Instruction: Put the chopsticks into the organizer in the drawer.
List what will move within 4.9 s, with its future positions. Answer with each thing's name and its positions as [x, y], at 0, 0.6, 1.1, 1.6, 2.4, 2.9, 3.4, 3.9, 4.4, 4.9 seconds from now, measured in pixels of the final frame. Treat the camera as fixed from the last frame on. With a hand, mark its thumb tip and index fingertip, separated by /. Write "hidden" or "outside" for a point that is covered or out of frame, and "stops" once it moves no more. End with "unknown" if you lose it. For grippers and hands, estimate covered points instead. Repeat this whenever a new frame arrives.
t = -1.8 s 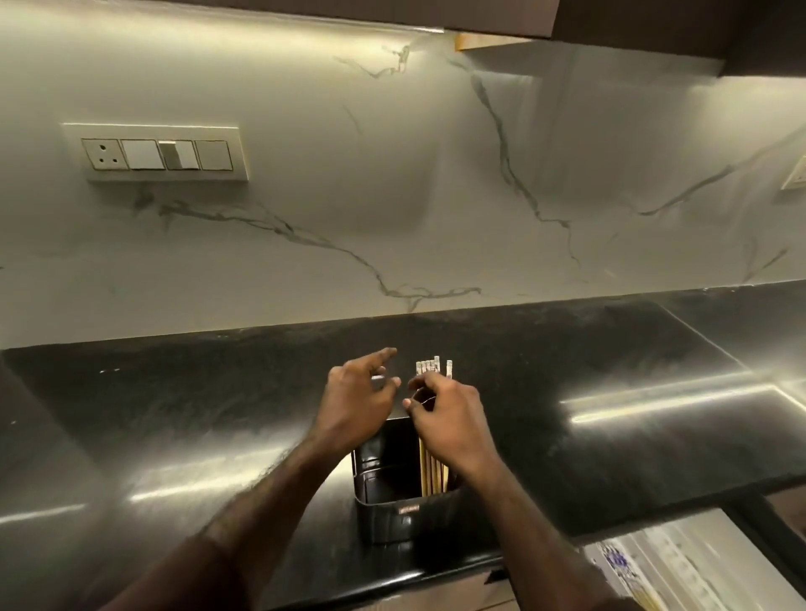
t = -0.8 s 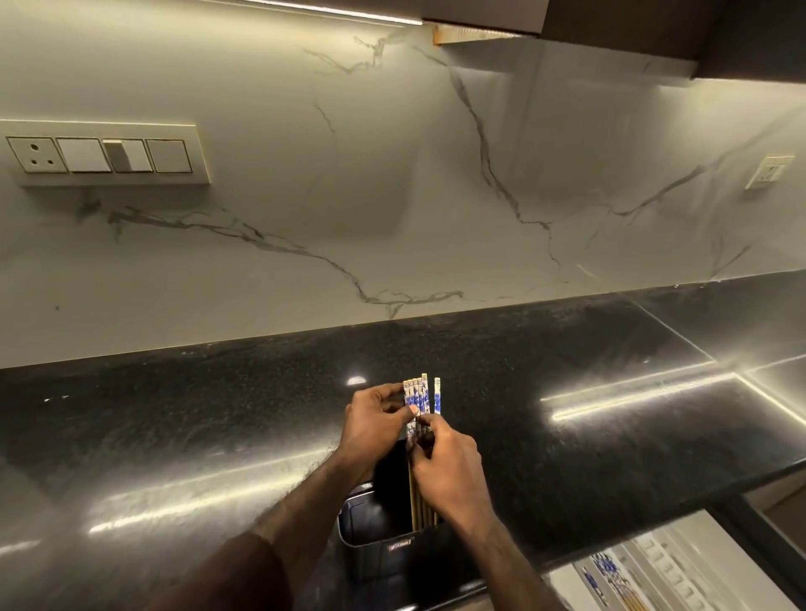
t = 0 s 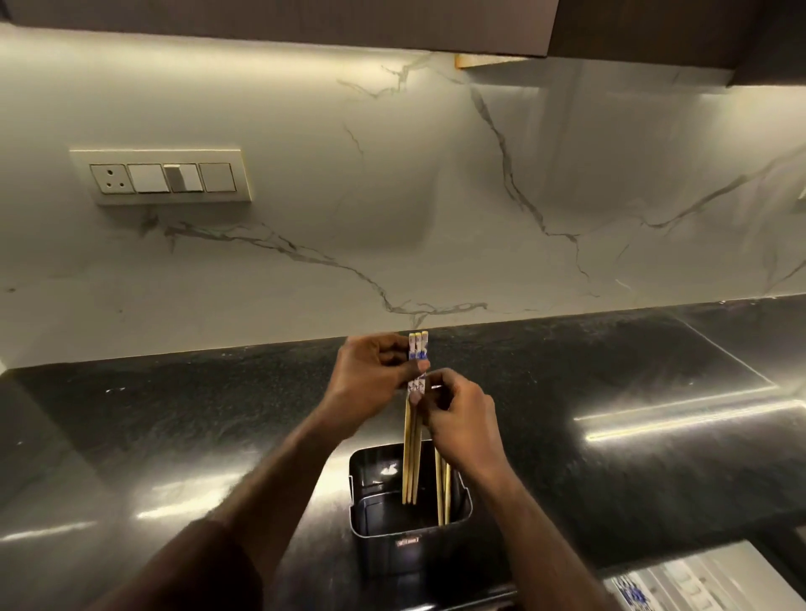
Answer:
bunch of wooden chopsticks with blue-white tops: [414, 418] [465, 466] outside outside outside outside outside outside outside outside
left hand: [426, 367]/[425, 347] [480, 341]/[480, 306] outside outside outside [756, 606]/[739, 605] outside outside outside outside
right hand: [415, 393]/[413, 383] [461, 520]/[450, 489] outside outside outside outside outside outside outside outside

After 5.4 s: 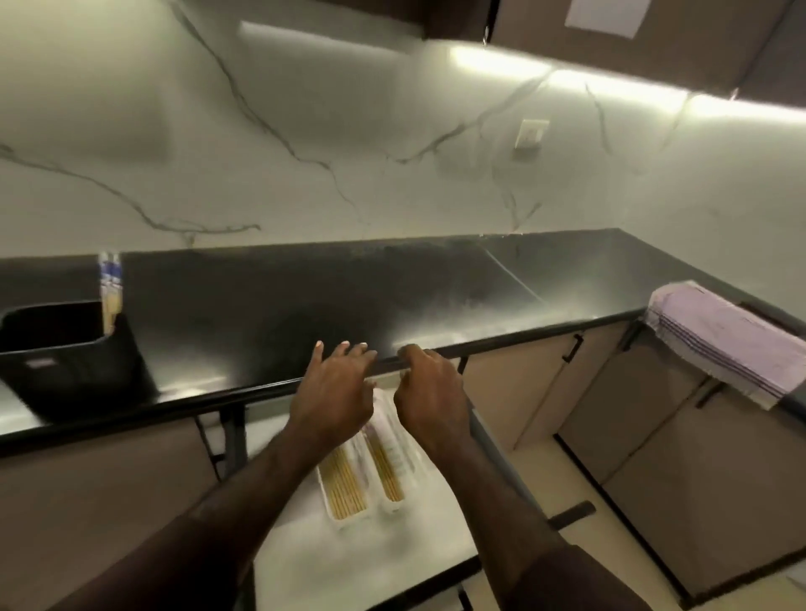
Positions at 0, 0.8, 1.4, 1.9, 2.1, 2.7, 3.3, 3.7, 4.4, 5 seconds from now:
bunch of wooden chopsticks with blue-white tops: [111, 306] [111, 306] [111, 306] [103, 305] [110, 310] [112, 312] [113, 314] [96, 301] [62, 217] [9, 207]
left hand: [377, 373]/[377, 338] outside outside [56, 280]/[61, 250] [75, 283]/[81, 256] [97, 275]/[109, 258] [106, 276]/[112, 267] [91, 252]/[93, 225] [39, 150]/[23, 111] outside
right hand: [402, 375]/[399, 351] outside outside [69, 275]/[75, 268] [85, 279]/[89, 277] [102, 277]/[99, 277] [108, 283]/[100, 276] [88, 280]/[100, 267] [53, 260]/[54, 262] outside/[13, 271]

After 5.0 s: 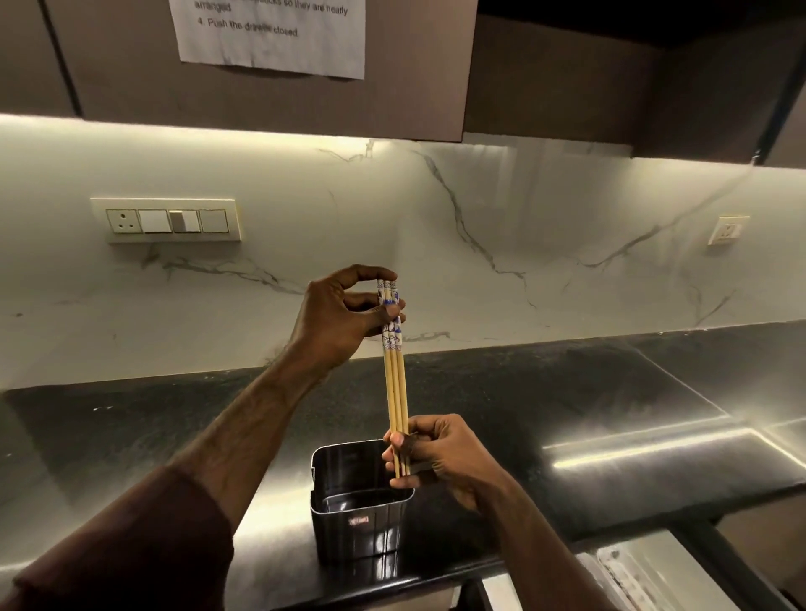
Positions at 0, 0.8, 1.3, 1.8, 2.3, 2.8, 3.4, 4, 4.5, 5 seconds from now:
bunch of wooden chopsticks with blue-white tops: [395, 378] [622, 575] outside outside outside outside outside outside stops
left hand: [399, 312]/[398, 276] [625, 451]/[626, 397] outside outside [783, 537]/[737, 488] outside/[706, 599] outside/[678, 608] outside outside outside/[652, 605]
right hand: [392, 441]/[384, 440] outside outside outside outside outside outside outside outside outside

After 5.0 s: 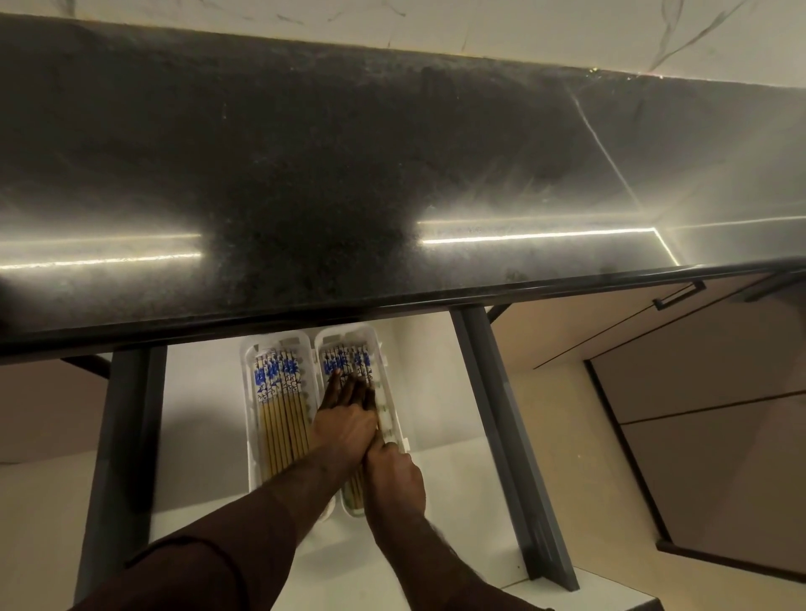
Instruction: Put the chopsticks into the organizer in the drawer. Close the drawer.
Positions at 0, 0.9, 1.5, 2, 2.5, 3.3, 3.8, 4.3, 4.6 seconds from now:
bunch of wooden chopsticks with blue-white tops: [364, 426] [369, 441] [369, 441] [369, 441] [369, 441] [369, 441] [369, 441] hidden hidden
kitchen drawer with black handle: [330, 472] [330, 472] [330, 472] [330, 472] [339, 484] [336, 434] [327, 385] [324, 358] [322, 348]
left hand: [370, 422]/[371, 383] [373, 419]/[375, 371] outside/[292, 590] outside outside outside outside/[169, 555] [223, 461]/[176, 411] [221, 413]/[177, 365]
right hand: [366, 456]/[370, 440] [409, 439]/[410, 422] outside outside outside outside [340, 549]/[349, 534] [331, 434]/[336, 426] [320, 396]/[329, 392]

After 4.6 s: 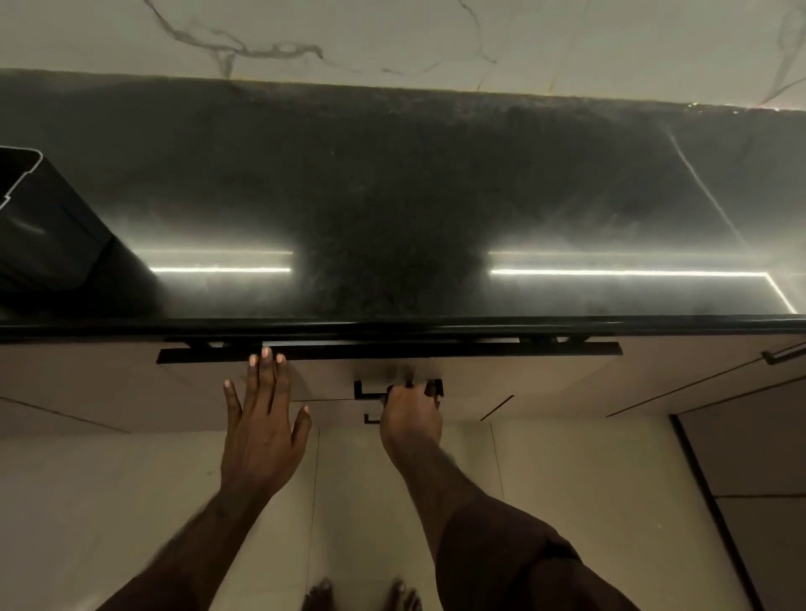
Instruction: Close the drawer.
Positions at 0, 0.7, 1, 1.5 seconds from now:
left hand: [306, 406]/[275, 358] [307, 395]/[288, 338] stops
right hand: [389, 405]/[397, 403] [392, 394]/[393, 361] [394, 388]/[393, 356] [387, 376]/[393, 364]

